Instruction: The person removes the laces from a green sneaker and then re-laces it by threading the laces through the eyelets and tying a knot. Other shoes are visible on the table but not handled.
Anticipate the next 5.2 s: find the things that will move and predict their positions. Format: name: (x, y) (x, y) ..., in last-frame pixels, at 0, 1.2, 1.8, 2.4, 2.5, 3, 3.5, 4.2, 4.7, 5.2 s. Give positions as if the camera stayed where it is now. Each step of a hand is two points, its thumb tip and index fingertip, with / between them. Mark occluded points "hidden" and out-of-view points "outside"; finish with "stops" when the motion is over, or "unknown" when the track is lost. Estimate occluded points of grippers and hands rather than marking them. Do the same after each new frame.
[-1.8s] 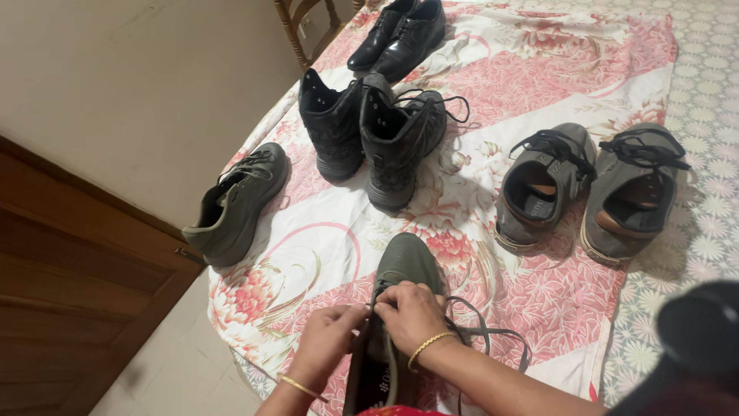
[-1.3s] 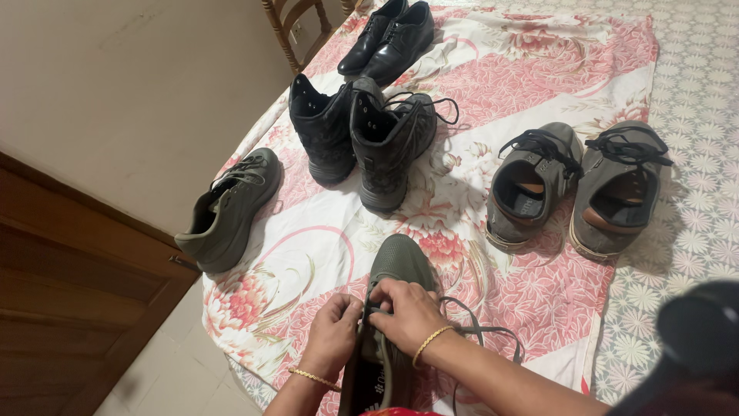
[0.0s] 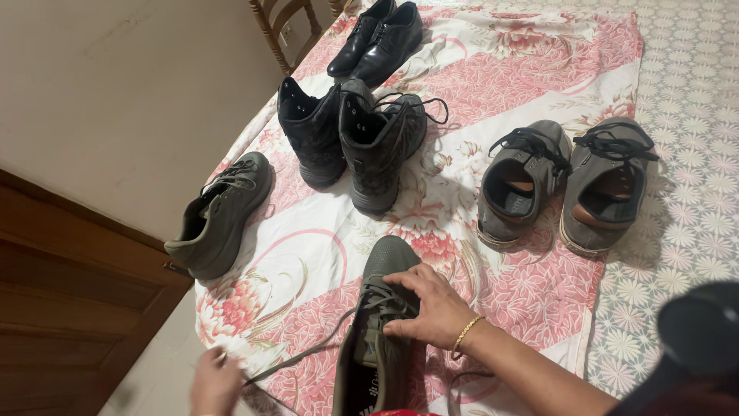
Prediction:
olive green sneaker: (378, 326) (380, 322) (381, 323) (383, 326) (382, 325) (389, 312) (390, 314) (394, 308) stops
olive green shoelace: (341, 324) (344, 308) (348, 312) (374, 301) (377, 300) (384, 289) (384, 289) (374, 288) (387, 280) (382, 300)
left hand: (224, 352)/(220, 351) (291, 309)/(298, 318) (323, 322)/(333, 314) (356, 311)/(358, 314) (357, 308)/(359, 311) (358, 287)/(359, 297) (357, 288)/(358, 296) (309, 308)/(341, 285) (369, 300)/(373, 286) (291, 290)/(290, 284)
right hand: (390, 334)/(388, 280) (391, 334)/(387, 282) (392, 322)/(399, 304) (380, 317)/(390, 330) (384, 310)/(390, 322) (394, 299)/(403, 313) (396, 295)/(403, 309) (427, 300)/(424, 284) (372, 331)/(366, 331) (436, 307)/(449, 322)

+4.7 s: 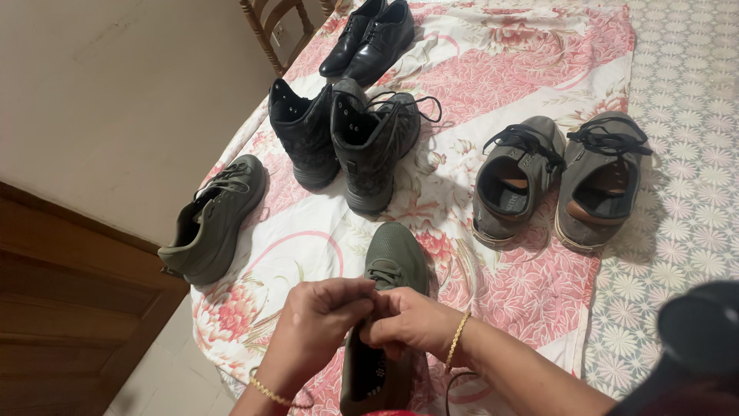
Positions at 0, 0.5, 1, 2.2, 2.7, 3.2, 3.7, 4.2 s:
olive green shoelace: (381, 282) (377, 302) (376, 289) (373, 287) (373, 292) (379, 290) stops
left hand: (363, 303)/(367, 289) (285, 294)/(284, 288) (423, 335)/(419, 297) (368, 314)/(367, 315) (352, 309)/(353, 308) (363, 305)/(364, 304) (365, 307)/(365, 311) (369, 309)/(371, 305)
right hand: (367, 334)/(361, 334) (431, 308)/(445, 323) (415, 338)/(434, 344) (391, 311)/(379, 299) (394, 303)/(391, 305) (397, 304)/(393, 302) (412, 305)/(398, 305) (412, 303)/(393, 307)

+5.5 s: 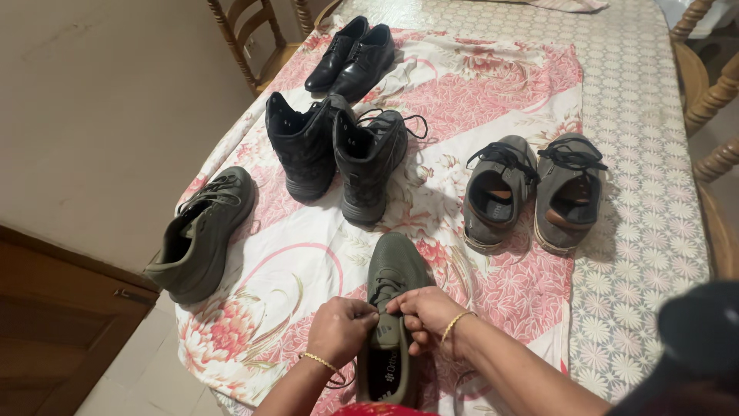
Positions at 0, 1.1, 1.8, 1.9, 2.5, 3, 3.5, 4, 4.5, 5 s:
olive green shoelace: (385, 295) (381, 298) (394, 291) (403, 289) (432, 311) (437, 331) (438, 330) (439, 339) (434, 335) (403, 299)
left hand: (376, 318)/(375, 313) (367, 322)/(368, 314) (370, 327)/(368, 317) (370, 326)/(368, 316) (369, 326)/(368, 317) (369, 335)/(356, 268) (369, 329)/(346, 275) (370, 329)/(354, 278) (368, 327)/(360, 296) (368, 330)/(358, 300)
right hand: (405, 308)/(392, 310) (386, 307)/(386, 316) (442, 263)/(438, 261) (456, 255)/(451, 254) (590, 244)/(583, 249) (531, 367)/(549, 377) (600, 405)/outside (582, 415)/outside (444, 314)/(446, 299) (415, 302)/(418, 305)

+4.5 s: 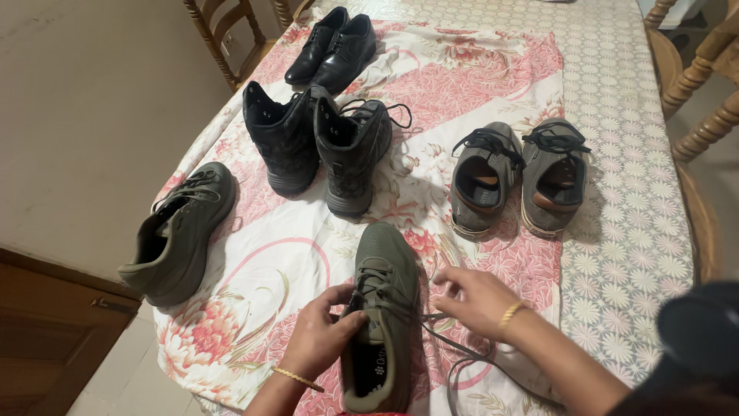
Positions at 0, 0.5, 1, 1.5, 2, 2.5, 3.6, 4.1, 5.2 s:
olive green shoelace: (427, 322) (396, 288) (433, 334) (411, 270) (428, 282) (414, 326) (373, 287) stops
left hand: (361, 317)/(352, 287) (360, 320)/(350, 290) (393, 313)/(390, 276) (385, 311)/(386, 300) (383, 314)/(387, 262) (389, 282)/(383, 282) (368, 326)/(364, 307) (361, 365)/(361, 305) (359, 332)/(358, 318)
right hand: (436, 302)/(438, 286) (408, 290)/(411, 294) (396, 302)/(384, 309) (494, 194)/(478, 187) (494, 195)/(472, 188) (401, 269)/(386, 252) (387, 300)/(381, 297) (386, 299)/(381, 298) (387, 292)/(382, 290)

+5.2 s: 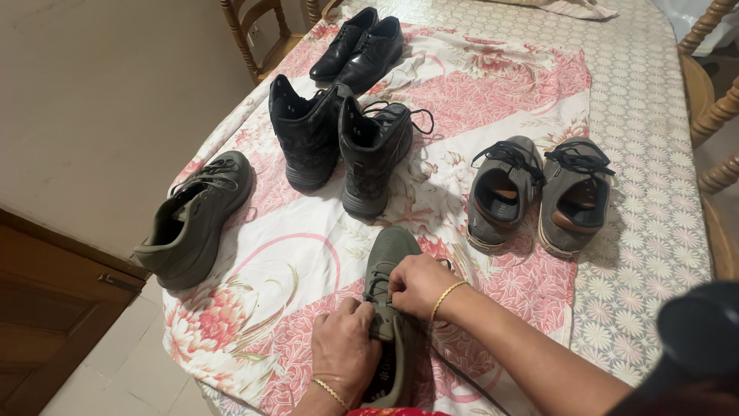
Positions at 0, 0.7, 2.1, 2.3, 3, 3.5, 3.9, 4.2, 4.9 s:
left hand: (370, 335)/(370, 321) (372, 337)/(368, 321) (366, 344)/(370, 308) (366, 344)/(370, 310) (367, 346)/(369, 312) (365, 338)/(371, 303) (362, 315)/(370, 302) stops
right hand: (400, 298)/(395, 296) (394, 301)/(389, 296) (389, 297)/(388, 295) (393, 298)/(388, 291) (391, 301)/(383, 285) (391, 298)/(384, 283) (388, 299)/(384, 284) stops

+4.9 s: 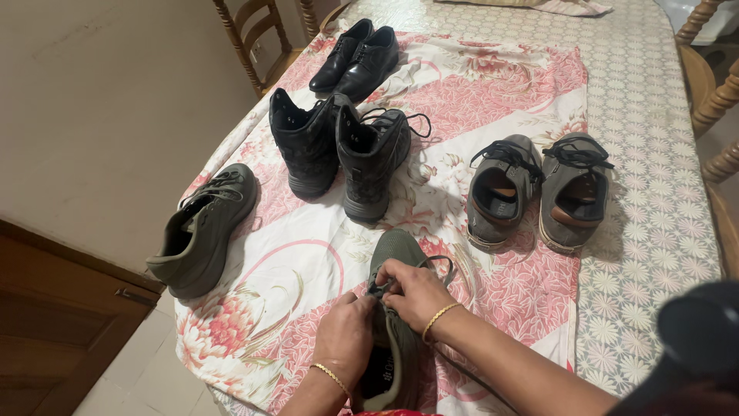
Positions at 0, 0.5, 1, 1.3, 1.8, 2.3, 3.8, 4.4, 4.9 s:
olive green sneaker: (393, 321) (395, 322) (380, 314) (372, 315) (366, 320) (373, 321) (424, 287) stops
olive green shoelace: (380, 290) (380, 291) (386, 293) (370, 294) (359, 300) (363, 298) (422, 259) (420, 257) (429, 262)
left hand: (366, 312)/(373, 302) (370, 312)/(370, 311) (361, 319)/(354, 309) (352, 314)/(347, 308) (335, 331)/(334, 324) (329, 318)/(337, 321) (365, 259)/(373, 262) (382, 260)/(387, 265) (382, 258)/(386, 263)
right hand: (386, 298)/(383, 282) (388, 302)/(388, 287) (411, 286)/(400, 265) (371, 354)/(367, 264) (362, 344)/(395, 262) (383, 322)/(399, 317) (435, 285)/(437, 260) (432, 247)/(431, 254) (447, 283)/(449, 282)

